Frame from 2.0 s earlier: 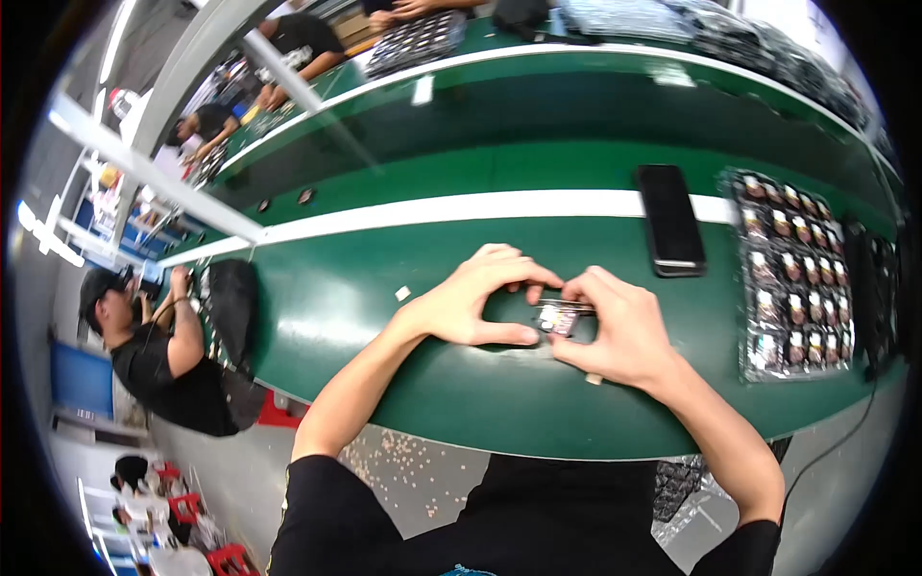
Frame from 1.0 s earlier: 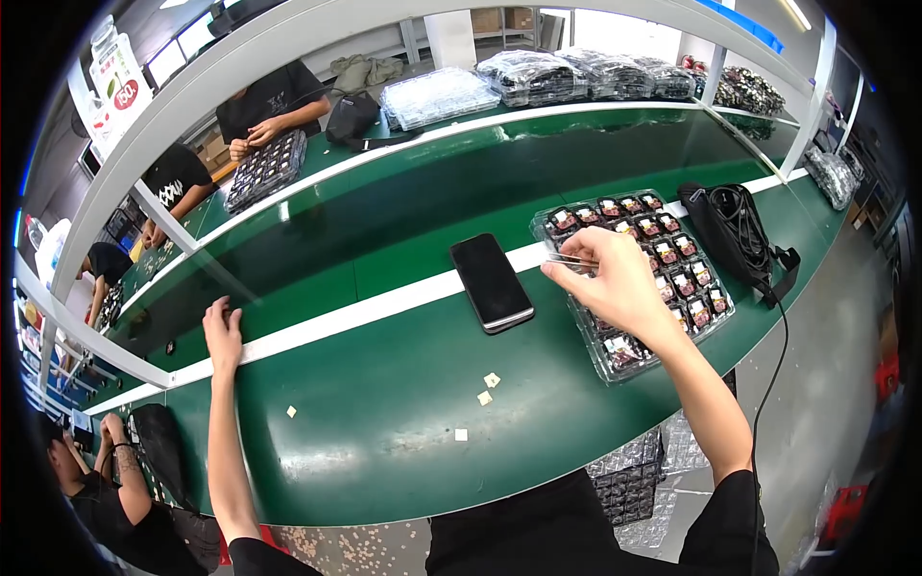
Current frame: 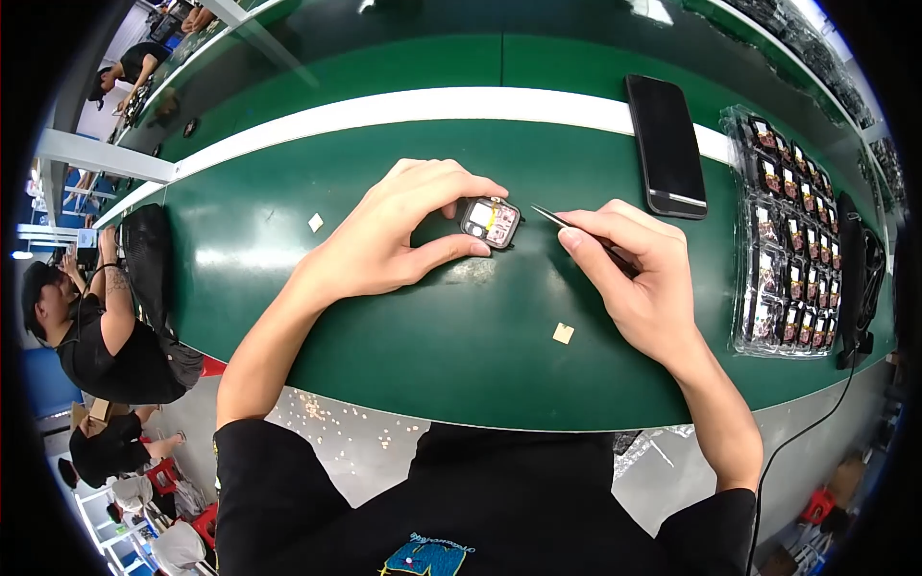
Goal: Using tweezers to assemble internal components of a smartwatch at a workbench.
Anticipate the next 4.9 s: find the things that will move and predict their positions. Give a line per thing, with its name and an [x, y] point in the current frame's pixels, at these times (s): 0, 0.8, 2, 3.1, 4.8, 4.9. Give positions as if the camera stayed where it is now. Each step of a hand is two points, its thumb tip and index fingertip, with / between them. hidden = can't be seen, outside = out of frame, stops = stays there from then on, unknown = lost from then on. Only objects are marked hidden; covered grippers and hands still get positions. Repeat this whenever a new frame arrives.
metal tweezers: [583, 238] [565, 260] [564, 258] [561, 268] [784, 231] [782, 229]
open black smartwatch case: [491, 222] [500, 256] [500, 254] [498, 260] [776, 221] [773, 219]
open black smartwatch case: [190, 127] [190, 127] [190, 127] [190, 127] [237, 88] [235, 89]
left hand: [475, 258]/[498, 200] [481, 287]/[514, 230] [479, 281]/[501, 226] [476, 282]/[501, 241] [244, 89]/[236, 82] [243, 90]/[235, 80]
right hand: [569, 235]/[565, 221] [555, 260]/[552, 253] [558, 260]/[553, 248] [552, 266]/[549, 259] [754, 228]/[782, 231] [755, 227]/[782, 227]

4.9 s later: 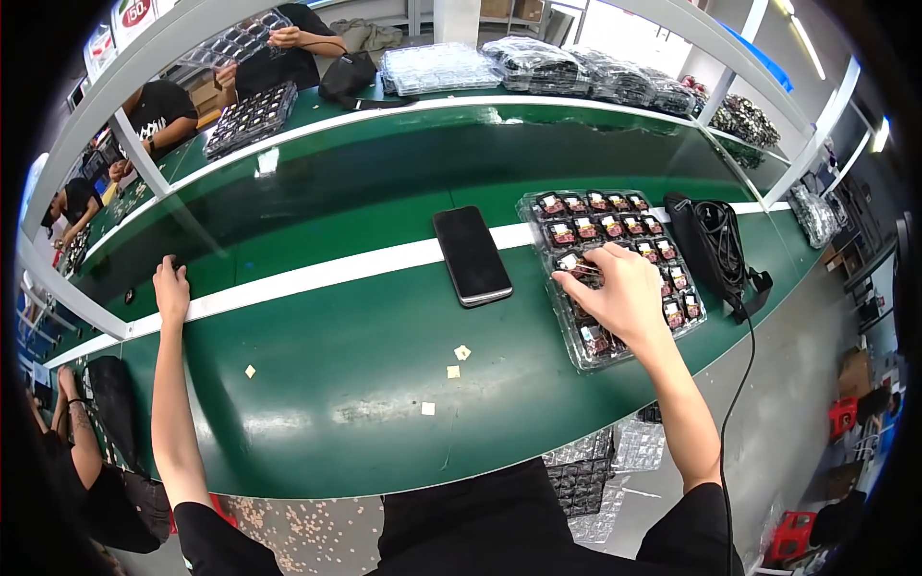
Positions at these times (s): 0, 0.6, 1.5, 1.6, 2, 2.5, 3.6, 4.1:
metal tweezers: [588, 265] [459, 310] [427, 361] stops
open black smartwatch case: [176, 264] [353, 358] [364, 358] [365, 359] stops
left hand: [181, 264]/[174, 254] [379, 395]/[382, 324] [377, 395]/[380, 350] stops
right hand: [561, 277]/[589, 263] [449, 319]/[446, 300] [422, 362]/[415, 354] [421, 367]/[413, 361] [417, 364]/[408, 356] [414, 360]/[412, 358] [412, 367]/[405, 358] [414, 367]/[406, 358]

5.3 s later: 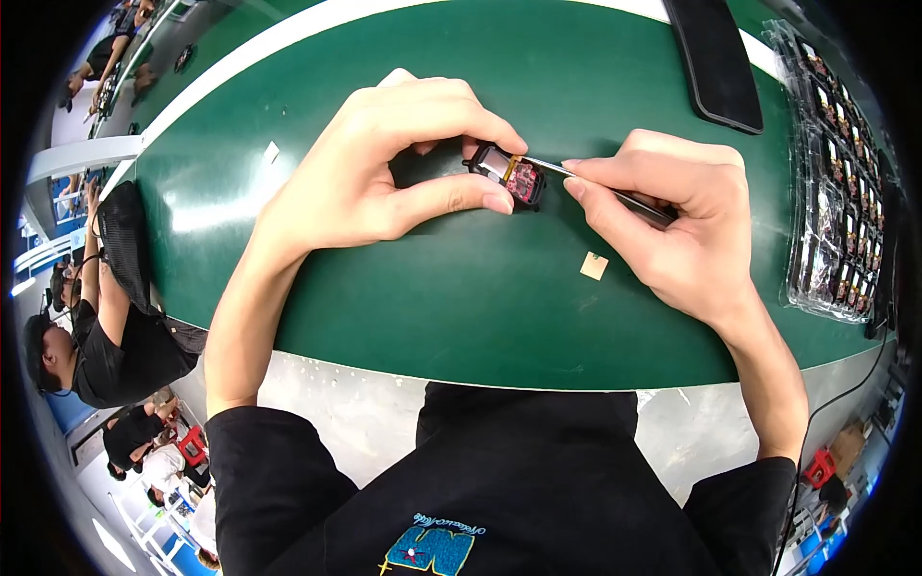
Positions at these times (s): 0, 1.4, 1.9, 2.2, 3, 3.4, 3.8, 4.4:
metal tweezers: [598, 187] [587, 191] [565, 181] [579, 194] [568, 181] [602, 175] [570, 169] [718, 181]
open black smartwatch case: [507, 176] [505, 174] [503, 174] [504, 181] [502, 176] [508, 175] [511, 174] [682, 158]
left hand: [486, 214]/[511, 150] [481, 219]/[507, 142] [479, 221]/[506, 143] [480, 228]/[511, 148] [478, 226]/[502, 141] [489, 223]/[518, 141] [493, 230]/[537, 120] [397, 82]/[411, 43]
right hand: [586, 186]/[582, 176] [585, 185]/[572, 167] [585, 192]/[566, 178] [587, 200]/[580, 191] [582, 191]/[566, 177] [591, 177]/[589, 163] [549, 209]/[554, 136] [675, 196]/[714, 150]

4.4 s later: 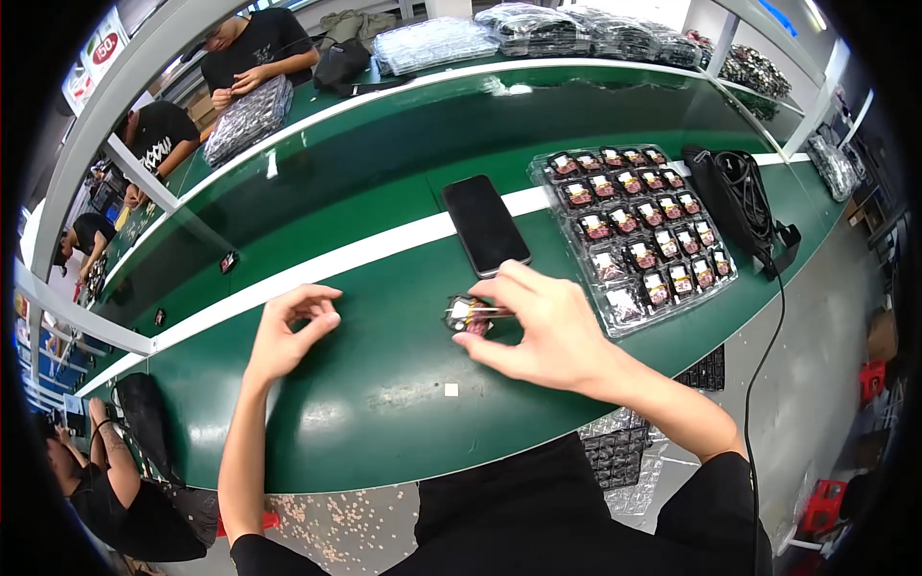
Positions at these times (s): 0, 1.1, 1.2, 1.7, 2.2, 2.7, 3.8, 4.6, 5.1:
metal tweezers: [493, 312] [473, 283] [467, 283] [446, 304] [443, 339] [442, 337] [439, 342] [441, 348] [445, 323]
open black smartwatch case: [468, 314] [613, 262] stops
open black smartwatch case: [228, 262] [382, 331] [380, 335] [383, 339] [390, 347] [389, 346] [388, 354] [391, 355] [398, 351]
left hand: [334, 322]/[335, 297] [398, 367]/[394, 301] [400, 362]/[389, 298] [386, 368]/[385, 321] [395, 378]/[398, 333] [393, 378]/[394, 330] [390, 384]/[393, 338] [392, 383]/[393, 342] [396, 379]/[398, 334]
right hand: [472, 335]/[483, 299] [465, 258]/[462, 296] [456, 260]/[456, 298] [440, 311]/[433, 311] [442, 341]/[438, 337] [443, 339]/[430, 329] [439, 344]/[427, 338] [439, 350]/[428, 343] [441, 325]/[435, 320]

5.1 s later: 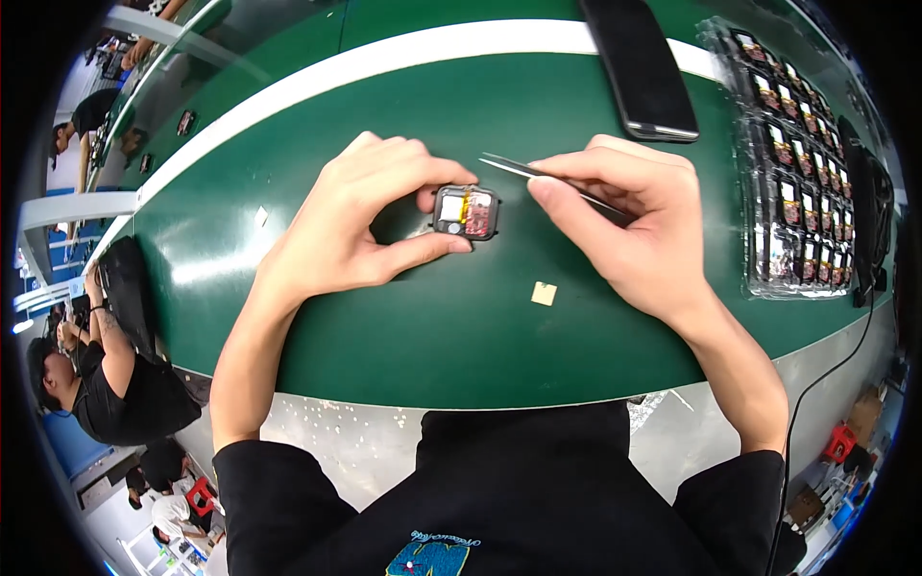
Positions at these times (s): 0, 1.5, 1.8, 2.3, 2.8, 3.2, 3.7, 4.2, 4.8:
metal tweezers: [555, 184] [656, 330] [678, 377] [683, 391] [687, 400] [689, 406] hidden hidden [865, 297]
open black smartwatch case: [465, 212] [784, 263] [784, 263] [784, 263] [784, 263] [784, 263] [784, 263] [784, 263] hidden
open black smartwatch case: [186, 122] hidden hidden hidden hidden [202, 132] [245, 134] [258, 137] [258, 138]
clear plastic tray: hidden hidden [698, 345] [633, 314] [657, 331] [680, 347] hidden [832, 127] [790, 161]
left hand: [447, 248]/[467, 182] [232, 101]/[211, 75] [205, 91]/[199, 83] [213, 120]/[208, 104] [191, 140]/[187, 124] [226, 126]/[223, 109] [250, 132]/[246, 115] [261, 141]/[254, 121] [265, 144]/[258, 119]
right hand: [547, 185]/[539, 174] [640, 334]/[671, 344] [674, 355]/[669, 392] [613, 319]/[611, 328] [594, 293]/[591, 305] [688, 398]/[676, 403] unknown

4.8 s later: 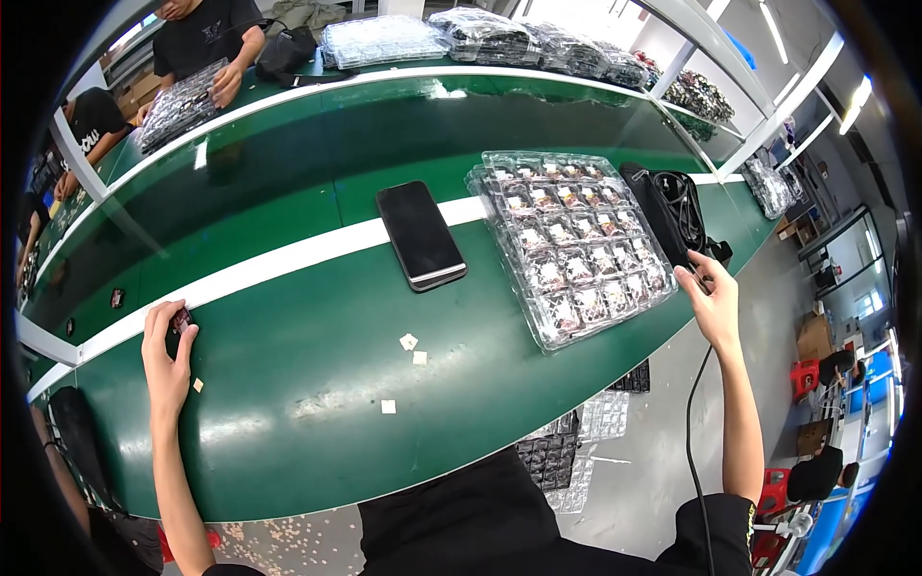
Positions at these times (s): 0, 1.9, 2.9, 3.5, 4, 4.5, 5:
metal tweezers: [697, 279] [373, 352] [356, 351] [362, 353] [366, 358] [364, 360] [360, 342]
open black smartwatch case: [179, 321] [324, 368] stops
left hand: [188, 328]/[181, 307] [326, 400]/[315, 344] [325, 395]/[312, 342] [318, 408]/[313, 351] [321, 404]/[315, 352] [323, 403]/[315, 355] [327, 397]/[320, 351]
right hand: [680, 271]/[688, 254] [370, 355]/[365, 349] [363, 353]/[343, 338] [360, 358]/[347, 347] [363, 361]/[350, 351] [364, 360]/[350, 352] [357, 352]/[349, 341]

